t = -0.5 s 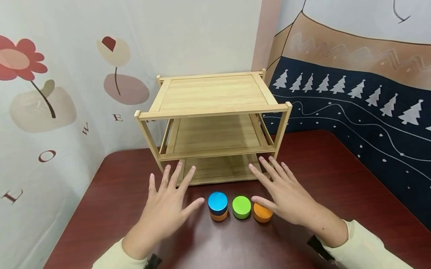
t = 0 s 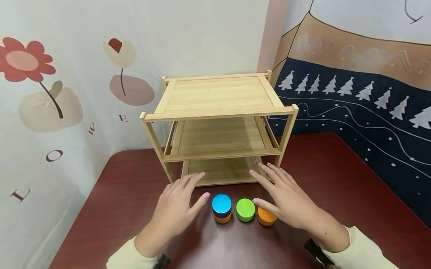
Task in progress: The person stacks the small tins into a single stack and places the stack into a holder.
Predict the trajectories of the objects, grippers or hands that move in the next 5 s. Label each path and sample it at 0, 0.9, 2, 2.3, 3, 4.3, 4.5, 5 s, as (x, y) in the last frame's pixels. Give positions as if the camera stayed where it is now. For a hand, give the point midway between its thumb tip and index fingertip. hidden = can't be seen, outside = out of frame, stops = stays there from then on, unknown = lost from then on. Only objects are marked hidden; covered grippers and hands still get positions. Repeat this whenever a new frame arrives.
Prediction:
left hand: (201, 185) (215, 199) (217, 210) (216, 211) (213, 212) (210, 214) stops
right hand: (245, 188) (244, 189) (243, 196) (243, 198) (241, 202) (237, 212) stops

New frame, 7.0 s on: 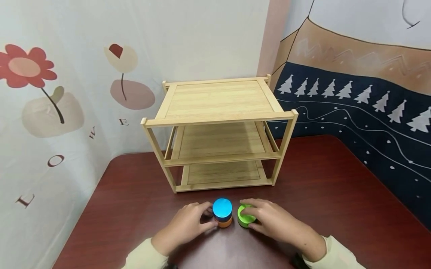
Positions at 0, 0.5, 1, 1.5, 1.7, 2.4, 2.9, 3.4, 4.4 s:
small green tin: (246, 215) (245, 216) (245, 217) (245, 218) (245, 218) (244, 216) (245, 215) (244, 211) (245, 207)
right hand: (239, 222) (238, 222) (237, 223) (237, 224) (237, 224) (236, 221) (236, 220) (236, 216) (236, 212)

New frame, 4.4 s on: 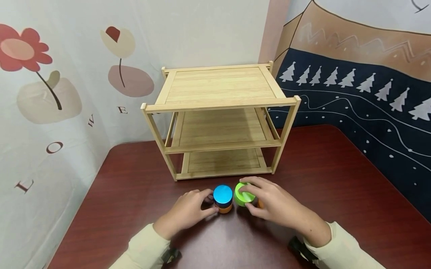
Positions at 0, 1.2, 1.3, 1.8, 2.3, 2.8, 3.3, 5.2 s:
small green tin: (245, 194) (236, 188) (235, 188) (234, 186) (231, 187) (229, 187) (227, 189) (225, 192)
right hand: (237, 200) (229, 193) (228, 193) (227, 192) (224, 193) (223, 195) stops

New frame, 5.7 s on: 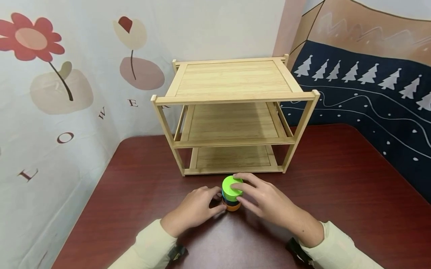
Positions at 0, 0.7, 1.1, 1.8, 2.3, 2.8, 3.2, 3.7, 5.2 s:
right hand: (228, 195) (228, 194) (230, 192) (245, 188) (250, 188) (253, 190) (256, 191) (260, 198) (261, 200)

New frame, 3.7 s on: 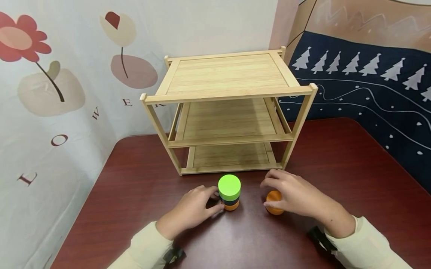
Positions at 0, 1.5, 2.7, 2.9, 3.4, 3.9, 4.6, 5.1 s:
small orange tin: (275, 203) (271, 198) (269, 196) (268, 196) (266, 195) (263, 194) stops

